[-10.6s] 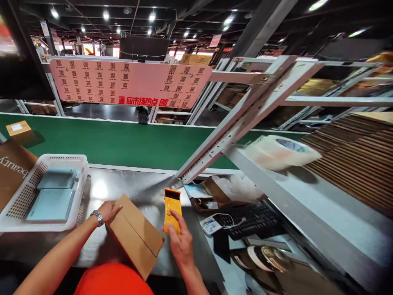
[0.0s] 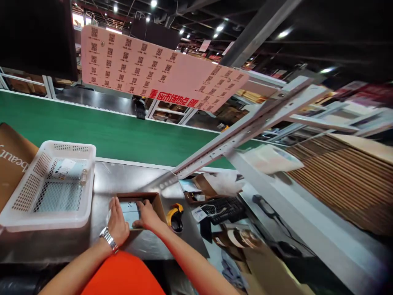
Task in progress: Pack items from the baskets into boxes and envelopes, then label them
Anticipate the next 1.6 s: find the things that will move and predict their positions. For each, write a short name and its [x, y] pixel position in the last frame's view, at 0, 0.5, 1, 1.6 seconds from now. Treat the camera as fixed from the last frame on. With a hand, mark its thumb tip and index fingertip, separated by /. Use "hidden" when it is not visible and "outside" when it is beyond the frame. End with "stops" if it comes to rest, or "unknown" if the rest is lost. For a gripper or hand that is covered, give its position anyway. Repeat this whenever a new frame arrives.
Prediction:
flat light blue product box: [130, 220] [134, 222] [134, 222] [140, 227]
small cosmetic bottle: [84, 175] [87, 169] [91, 162] [148, 227]
left hand: [125, 227]/[117, 199] [89, 176]/[89, 172] [91, 168]/[88, 173] [135, 214]/[126, 194]
right hand: [134, 229]/[137, 206] [161, 205]/[160, 204] [160, 221]/[155, 214] [162, 221]/[154, 209]

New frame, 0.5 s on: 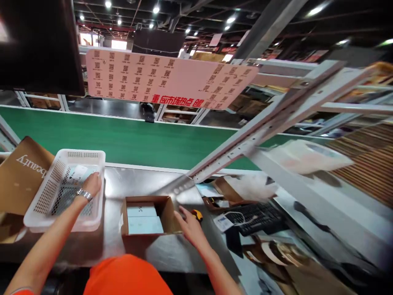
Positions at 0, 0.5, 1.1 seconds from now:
flat light blue product box: [145, 225] [145, 225] [152, 233]
small cosmetic bottle: [97, 174] [100, 167] [161, 235]
left hand: [99, 181]/[99, 177] [101, 174]/[98, 178] [146, 220]/[135, 199]
right hand: [174, 211]/[173, 210] [173, 228]/[168, 220] [176, 229]/[167, 215]

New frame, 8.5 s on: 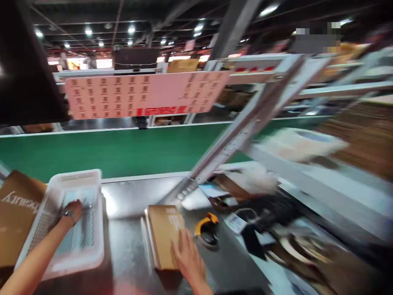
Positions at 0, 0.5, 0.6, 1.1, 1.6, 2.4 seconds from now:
small cardboard box: [166, 238] [164, 236] [166, 235] [180, 245] stops
white shipping label: [81, 199] [114, 229] [123, 238] outside outside outside
right hand: [174, 241]/[177, 229] [176, 239]/[176, 223] [176, 240]/[175, 223] [194, 281]/[187, 289] outside outside

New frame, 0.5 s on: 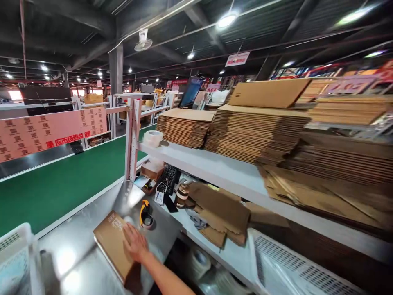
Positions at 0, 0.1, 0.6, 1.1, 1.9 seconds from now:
white shipping label: [58, 287] [71, 287] [139, 288] [168, 267] [175, 280]
right hand: [126, 242]/[123, 228] [126, 243]/[123, 227] [135, 268]/[135, 280] [182, 269]/[174, 282] outside

